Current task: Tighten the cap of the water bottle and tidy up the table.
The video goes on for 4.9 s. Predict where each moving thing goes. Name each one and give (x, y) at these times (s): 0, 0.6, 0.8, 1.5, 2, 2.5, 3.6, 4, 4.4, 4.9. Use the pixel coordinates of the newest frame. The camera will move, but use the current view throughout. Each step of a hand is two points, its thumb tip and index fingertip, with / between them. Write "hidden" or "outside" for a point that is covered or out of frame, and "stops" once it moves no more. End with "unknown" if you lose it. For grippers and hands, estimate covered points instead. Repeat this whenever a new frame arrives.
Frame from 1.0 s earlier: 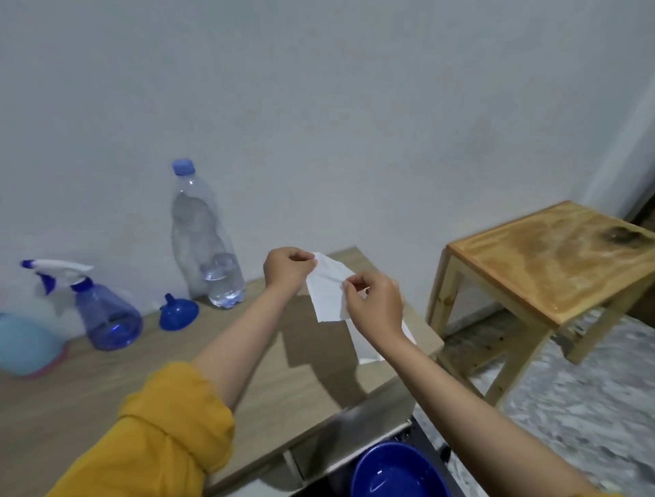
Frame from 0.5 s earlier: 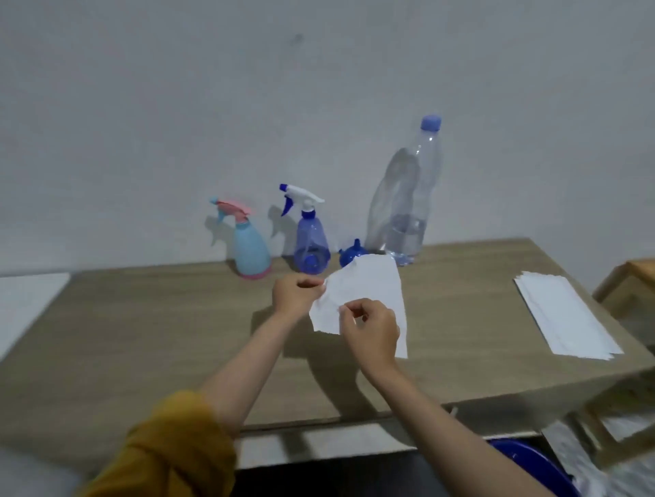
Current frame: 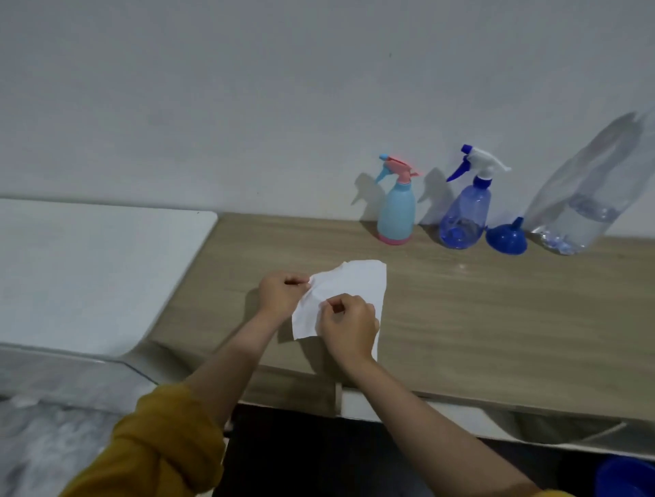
white paper tissue: (346, 292) (302, 315) (306, 313) (363, 308) (402, 287) (460, 327) (634, 349) outside outside outside
left hand: (309, 283)/(308, 280) (282, 306)/(283, 283) (288, 317)/(285, 290) (357, 308)/(350, 282) (396, 287)/(388, 265) (451, 327)/(443, 297) (624, 347)/(614, 314) outside outside outside
right hand: (329, 302)/(325, 310) (294, 302)/(297, 279) (295, 310)/(297, 285) (366, 303)/(359, 277) (404, 283)/(403, 259) (464, 324)/(464, 295) outside/(635, 316) outside outside outside

